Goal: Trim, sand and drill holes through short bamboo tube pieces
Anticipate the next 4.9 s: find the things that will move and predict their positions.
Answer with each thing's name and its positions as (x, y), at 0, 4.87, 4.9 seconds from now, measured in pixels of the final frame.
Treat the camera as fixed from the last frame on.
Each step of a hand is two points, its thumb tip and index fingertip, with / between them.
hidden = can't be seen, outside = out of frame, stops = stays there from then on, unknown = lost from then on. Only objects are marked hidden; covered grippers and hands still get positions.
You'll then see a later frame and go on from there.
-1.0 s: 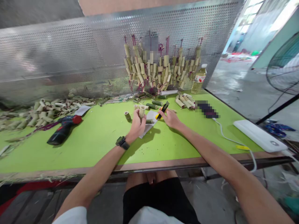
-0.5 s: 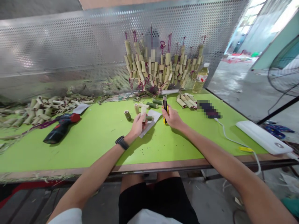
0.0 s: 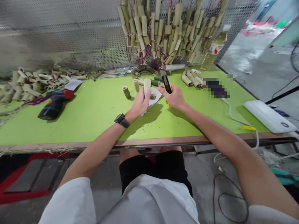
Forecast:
yellow and black utility knife: (166, 84) (163, 89) (163, 89)
left hand: (153, 89)/(150, 91) (169, 195)/(172, 200) (169, 195)/(172, 200)
right hand: (157, 87)/(160, 91) (156, 95)/(162, 97) (156, 95)/(162, 97)

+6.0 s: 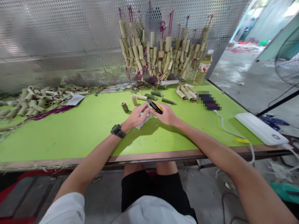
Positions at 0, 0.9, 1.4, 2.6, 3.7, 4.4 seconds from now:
yellow and black utility knife: (156, 107) (157, 107) (167, 100) (158, 110) (159, 106) (157, 109)
short pale bamboo tube: (146, 111) (144, 107) (143, 104) (145, 107) (141, 103) (143, 105)
left hand: (150, 108)/(152, 108) (143, 102)/(148, 105) (143, 104)/(145, 102) (153, 112)/(150, 105) (146, 103)/(145, 105) (142, 101)/(145, 105)
right hand: (149, 111)/(151, 110) (154, 108)/(152, 107) (162, 102)/(169, 106) (153, 113)/(155, 113) (154, 106)/(156, 108) (154, 111)/(152, 108)

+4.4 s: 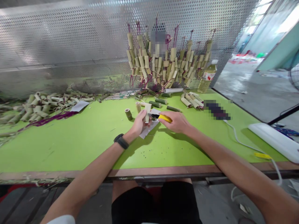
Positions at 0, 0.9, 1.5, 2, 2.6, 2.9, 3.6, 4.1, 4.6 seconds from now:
right hand: (159, 119)/(157, 116) (158, 118)/(160, 123) (157, 116)/(158, 126) (160, 117)/(158, 112) (159, 115)/(159, 126) (157, 119)/(161, 126) (160, 118)/(156, 115) (157, 118)/(155, 121) (156, 118)/(153, 116)

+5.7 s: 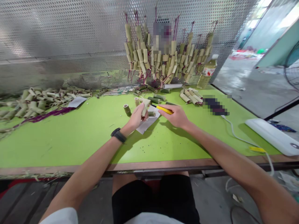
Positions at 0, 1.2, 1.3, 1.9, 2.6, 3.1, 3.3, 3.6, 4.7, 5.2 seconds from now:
yellow and black utility knife: (163, 109) (164, 106) (162, 109) (160, 114) (160, 114) (160, 113) (160, 111) (162, 110) (160, 114) (161, 115)
left hand: (144, 101)/(149, 109) (143, 102)/(150, 108) (144, 102)/(149, 108) (157, 115)/(151, 105) (158, 117)/(153, 107) (157, 113)/(153, 107) (156, 109)/(151, 107) (154, 108)/(149, 109) (156, 110)/(151, 110) (157, 112)/(152, 113)
right hand: (158, 111)/(156, 109) (161, 109)/(160, 102) (158, 112)/(158, 104) (156, 115)/(156, 115) (157, 117)/(157, 117) (157, 116)/(156, 112) (157, 114)/(157, 109) (158, 112)/(159, 111) (159, 110)/(164, 120) (160, 109)/(168, 121)

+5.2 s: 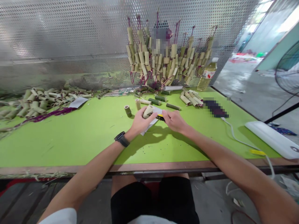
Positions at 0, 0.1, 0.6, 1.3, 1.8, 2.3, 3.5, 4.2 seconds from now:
right hand: (161, 110)/(168, 122) (159, 112)/(168, 123) (159, 111)/(164, 119) (156, 115)/(162, 117) (156, 115)/(162, 118) (159, 118)/(160, 119) (158, 118)/(159, 117) (159, 115)/(159, 120)

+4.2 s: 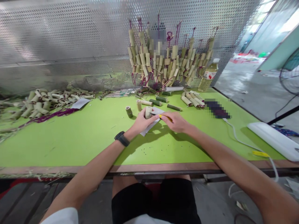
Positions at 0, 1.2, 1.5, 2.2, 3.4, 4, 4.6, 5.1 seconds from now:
left hand: (161, 116)/(154, 112) (160, 117)/(154, 112) (153, 111)/(152, 108) (161, 118)/(155, 108) (162, 116)/(157, 111) (163, 115)/(156, 112) (161, 114)/(155, 112) (155, 109)/(150, 107)
right hand: (160, 116)/(159, 121) (160, 115)/(170, 124) (164, 108)/(171, 119) (164, 110)/(170, 120) (165, 110)/(168, 120) (164, 111)/(169, 121) (162, 109)/(164, 124) (162, 108)/(166, 123)

